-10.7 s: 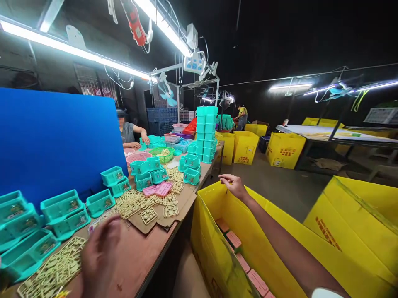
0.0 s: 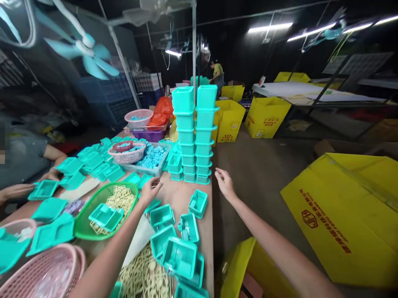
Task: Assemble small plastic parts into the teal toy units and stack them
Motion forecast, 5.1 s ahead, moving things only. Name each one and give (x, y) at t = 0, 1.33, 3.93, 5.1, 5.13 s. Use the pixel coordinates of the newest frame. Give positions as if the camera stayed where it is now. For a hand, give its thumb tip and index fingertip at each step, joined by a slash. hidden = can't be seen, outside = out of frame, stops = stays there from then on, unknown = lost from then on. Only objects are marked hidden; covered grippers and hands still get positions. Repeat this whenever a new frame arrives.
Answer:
left hand: (165, 183)/(162, 180) outside unknown
right hand: (216, 173)/(213, 169) (144, 203)/(147, 199) unknown

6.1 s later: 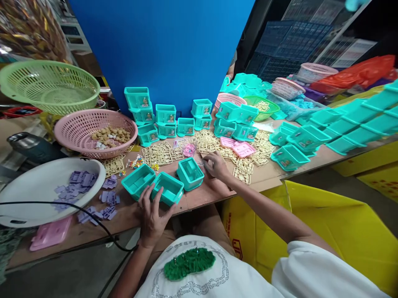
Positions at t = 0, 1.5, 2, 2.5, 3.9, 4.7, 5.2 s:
teal toy unit: (190, 173) (187, 194) (185, 198) (184, 197) (193, 193) (191, 194) (195, 199)
teal toy unit: (167, 190) (161, 179) stops
small clear plastic cover: hidden hidden hidden hidden hidden (198, 165) (192, 191)
left hand: (174, 203)/(163, 188) (185, 211)/(177, 184) (179, 209)/(173, 184) (181, 205)/(172, 181) (186, 192)/(180, 182) (179, 191)/(175, 184) (192, 188)/(189, 179)
right hand: (203, 161)/(200, 162) (121, 139)/(118, 143) (112, 140)/(117, 140) (115, 151)/(117, 148) (199, 190)/(204, 194) (204, 165)/(198, 166) (203, 190)/(194, 189)

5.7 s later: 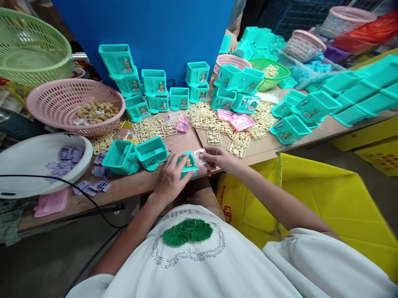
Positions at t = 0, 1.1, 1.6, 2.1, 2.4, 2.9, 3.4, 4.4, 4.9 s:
teal toy unit: (187, 165) (184, 161) (185, 162) (183, 166) (185, 166) (174, 165) (174, 165) (174, 165) (184, 161)
small clear plastic cover: (199, 156) (199, 159) (200, 159) (192, 160) (187, 161) (176, 162) hidden hidden hidden
small purple plastic piece: hidden hidden hidden hidden hidden hidden (58, 166) (113, 175) (184, 152)
left hand: (195, 167)/(193, 155) (192, 172)/(197, 159) (193, 173)/(198, 160) (187, 176)/(182, 159) (188, 174)/(184, 159) (89, 196)/(89, 188) (86, 198)/(90, 190) (108, 177)/(118, 170) (181, 169)/(180, 162)
right hand: (197, 157)/(202, 160) (194, 156)/(200, 159) (193, 158)/(202, 160) (192, 168)/(185, 160) (186, 164)/(177, 156) (136, 201)/(131, 201) (71, 166)/(68, 173) (104, 181)/(124, 172) (178, 152)/(189, 155)

